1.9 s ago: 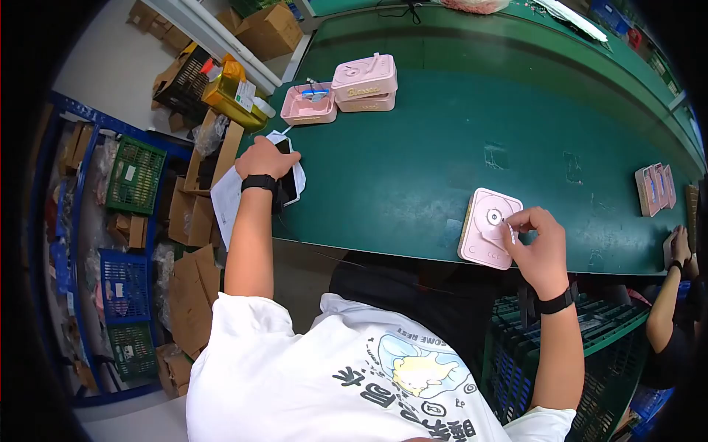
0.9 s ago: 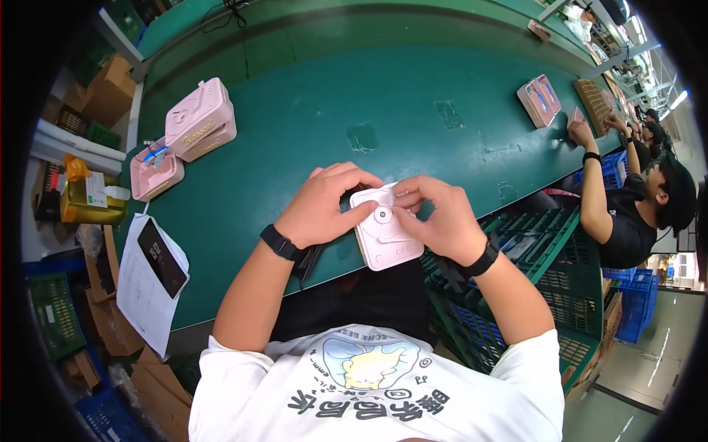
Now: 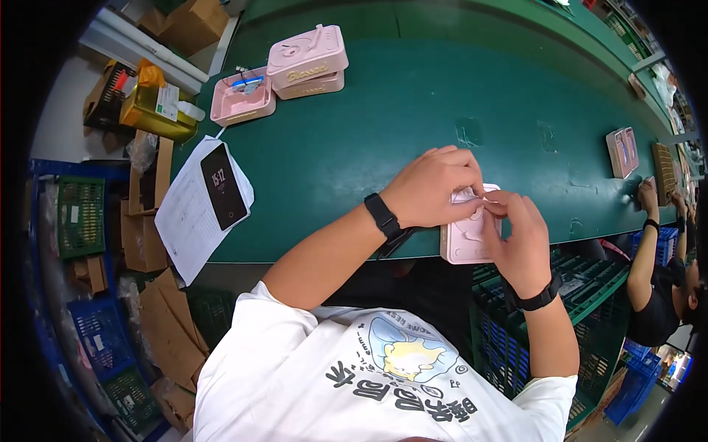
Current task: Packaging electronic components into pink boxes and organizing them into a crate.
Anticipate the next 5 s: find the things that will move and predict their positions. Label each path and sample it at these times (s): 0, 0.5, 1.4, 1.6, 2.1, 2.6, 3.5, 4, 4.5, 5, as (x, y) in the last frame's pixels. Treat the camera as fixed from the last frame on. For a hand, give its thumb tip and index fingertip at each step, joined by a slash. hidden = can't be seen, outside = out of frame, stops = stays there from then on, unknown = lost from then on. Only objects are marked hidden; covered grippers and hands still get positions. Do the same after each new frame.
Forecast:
pink plastic player casing: (470, 225) (476, 208) (482, 200) (480, 206) (484, 208) (509, 205) (537, 210) (499, 187) (490, 178) (548, 142)
left hand: (470, 203)/(472, 192) (459, 191)/(455, 183) (470, 248)/(486, 178) (470, 247)/(484, 175) (458, 246)/(483, 196) (479, 236)/(508, 200) (542, 210)/(546, 206) (494, 187)/(499, 166) (475, 204)/(484, 158) (515, 147)/(515, 121)
right hand: (490, 216)/(489, 199) (497, 212)/(484, 189) (475, 217)/(482, 208) (473, 212)/(483, 210) (495, 212)/(501, 204) (517, 207)/(525, 198) (542, 206)/(542, 200) (513, 183)/(519, 185) (512, 202)/(515, 176) (559, 145)/(555, 149)

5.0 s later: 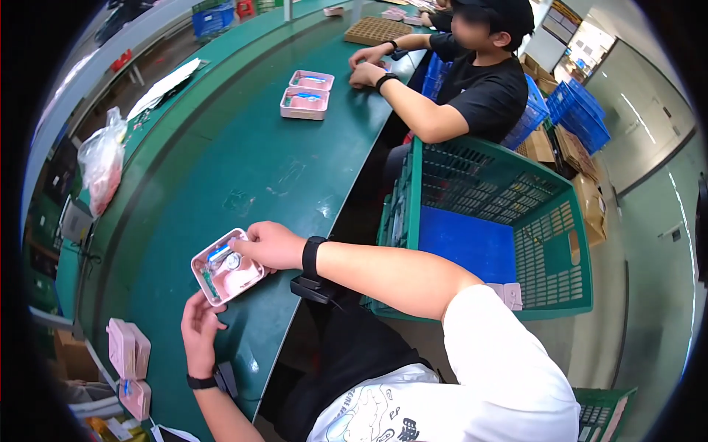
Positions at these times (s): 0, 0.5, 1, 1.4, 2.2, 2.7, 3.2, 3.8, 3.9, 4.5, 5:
pink plastic player casing: (229, 267) (224, 308) (242, 320) (243, 323) (231, 315) (223, 307) (226, 251) (254, 192) (272, 175) (288, 161) (299, 136)
left hand: (213, 315)/(205, 290) (228, 319)/(204, 303) (227, 343)/(202, 321) (230, 353)/(200, 326) (237, 324)/(212, 294) (234, 309)/(193, 276) (208, 300)/(202, 302) (216, 299)/(211, 322) (217, 297)/(213, 319) (214, 298)/(213, 316) (211, 310)/(211, 322)
right hand: (232, 261)/(244, 255) (240, 294)/(226, 274) (236, 318)/(210, 307) (235, 321)/(208, 311) (233, 298)/(220, 288) (238, 281)/(230, 266) (249, 229)/(257, 225) (279, 179)/(291, 179) (289, 170)/(305, 169) (294, 170)/(313, 155) (293, 146)/(302, 137)

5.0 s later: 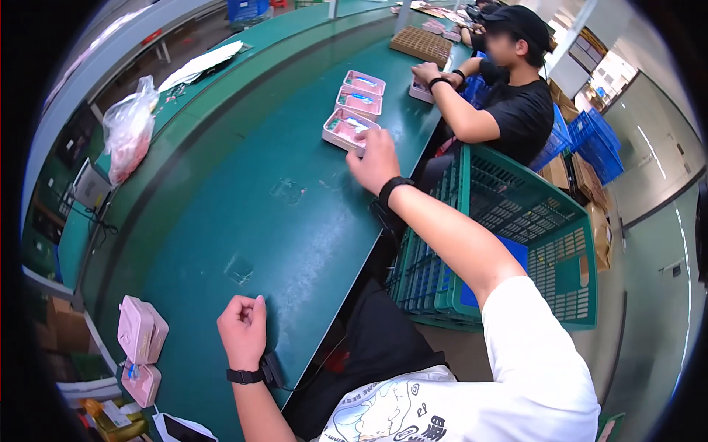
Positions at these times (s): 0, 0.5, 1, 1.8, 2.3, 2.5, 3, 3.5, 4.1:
pink plastic player casing: (351, 131) (355, 102) stops
pink plastic player casing: (528, 302) (528, 302) (528, 302) (532, 306) (531, 307) (523, 313) (517, 271) (403, 309) (258, 328)
pink plastic player casing: (512, 299) (512, 299) (512, 299) (512, 306) (513, 308) (508, 311) (498, 266) (339, 317) (233, 371)
left hand: (258, 299)/(255, 312) (259, 299)/(256, 311) (276, 292)/(273, 301) (371, 312)/(332, 293) (358, 304)/(327, 285) (345, 313)/(314, 296) (323, 349)/(301, 318) (320, 371)/(269, 337) (231, 390)/(210, 376)
right hand: (359, 142)/(368, 134) (335, 132)/(346, 119) (635, 183)/(622, 200) (516, 297)/(522, 283) (516, 296)/(524, 292) (508, 302)/(517, 297) (504, 262)/(513, 256) (347, 316)/(357, 286) (193, 327)/(229, 310)

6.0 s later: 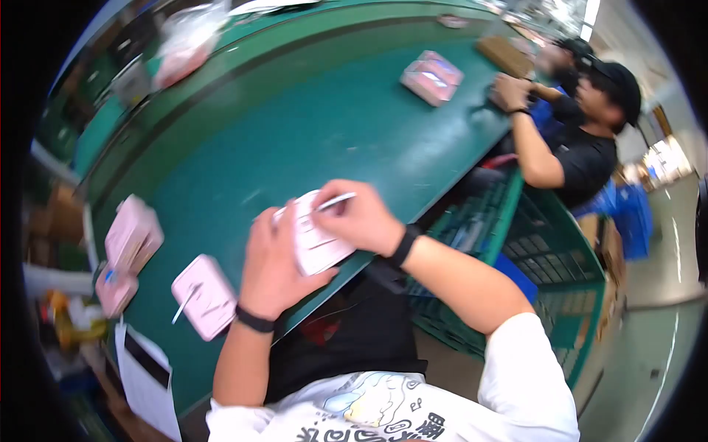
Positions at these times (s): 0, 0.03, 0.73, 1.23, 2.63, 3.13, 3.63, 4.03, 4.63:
pink plastic player casing: (315, 232) (317, 230) (327, 222) (321, 222) (301, 246) stops
left hand: (326, 268)/(294, 201) (324, 268)/(293, 200) (337, 255)/(310, 183) (337, 255)/(309, 185) (310, 282)/(276, 217) (296, 258)/(289, 227) (293, 256)/(291, 223) (272, 240)/(265, 216) (266, 243)/(259, 242)
right hand: (313, 217)/(313, 205) (314, 214)/(314, 203) (339, 201)/(338, 192) (333, 204)/(332, 193) (305, 234)/(303, 222) (304, 237)/(297, 210) (298, 234)/(297, 208) (300, 234)/(291, 216) (315, 236)/(296, 229)

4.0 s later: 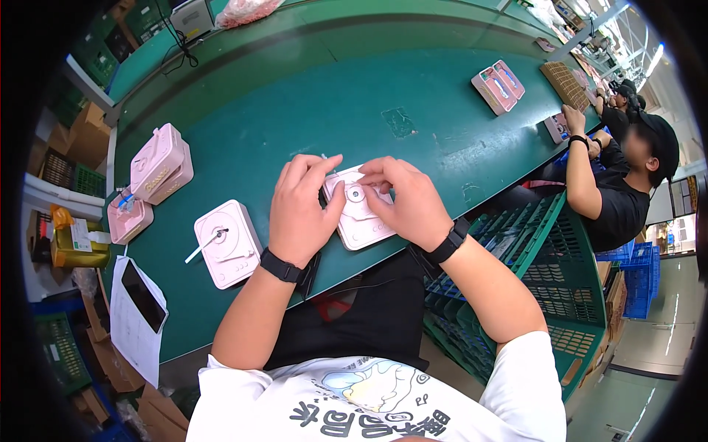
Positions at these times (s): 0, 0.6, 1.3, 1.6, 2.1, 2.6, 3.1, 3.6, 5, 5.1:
pink plastic player casing: (361, 208) (362, 208) (360, 206) (370, 199) (389, 187) (396, 191) (399, 190) (405, 188) (371, 212) (373, 209)
left hand: (339, 188)/(339, 161) (330, 190)/(322, 187) (352, 215)/(345, 196) (368, 236)/(362, 170) (390, 232)/(389, 150) (380, 231)/(393, 173) (385, 224)/(397, 178) (393, 224)/(404, 179) (358, 248)/(371, 207) (358, 246)/(373, 205)
right hand: (369, 190)/(367, 169) (384, 197)/(367, 184) (378, 196)/(355, 187) (384, 196)/(369, 185) (379, 200)/(383, 194) (403, 187)/(408, 182) (399, 182)/(411, 175) (405, 183)/(417, 175) (377, 207)/(387, 195) (377, 204)/(389, 193)

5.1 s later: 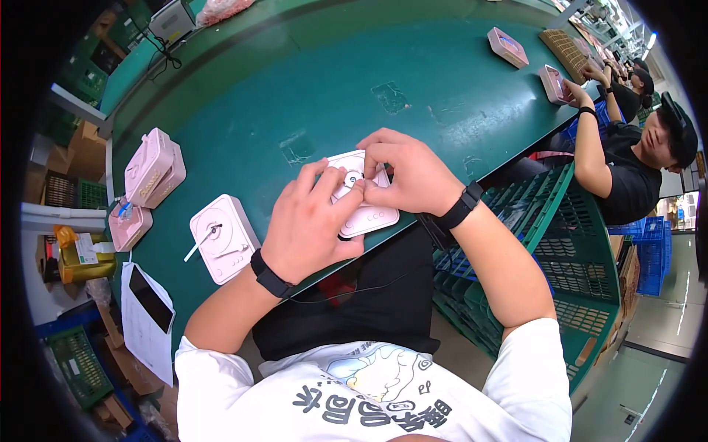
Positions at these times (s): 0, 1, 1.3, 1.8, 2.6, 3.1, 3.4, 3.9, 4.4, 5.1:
pink plastic player casing: (360, 194) (347, 197) (351, 195) (347, 198) (344, 200) (357, 189) (362, 156) (462, 83) (505, 90) (505, 90)
pink plastic player casing: (225, 239) (225, 239) (225, 239) (225, 239) (225, 239) (225, 239) (225, 239) (233, 225) (341, 189) (332, 208)
left hand: (348, 233)/(359, 191) (335, 211)/(338, 192) (342, 206)/(343, 201) (342, 204)/(340, 186) (347, 205)/(341, 191) (353, 186)/(347, 169) (304, 152)/(307, 136) (256, 273)/(214, 190) (333, 244)/(325, 159) (317, 225)/(302, 176)
right hand: (364, 189)/(375, 177) (360, 200)/(370, 185) (370, 193)/(370, 183) (370, 204)/(370, 187) (362, 225)/(343, 157) (375, 175)/(375, 180) (394, 117)/(387, 148) (471, 86)/(445, 95) (384, 136)/(378, 118) (341, 205)/(340, 194)

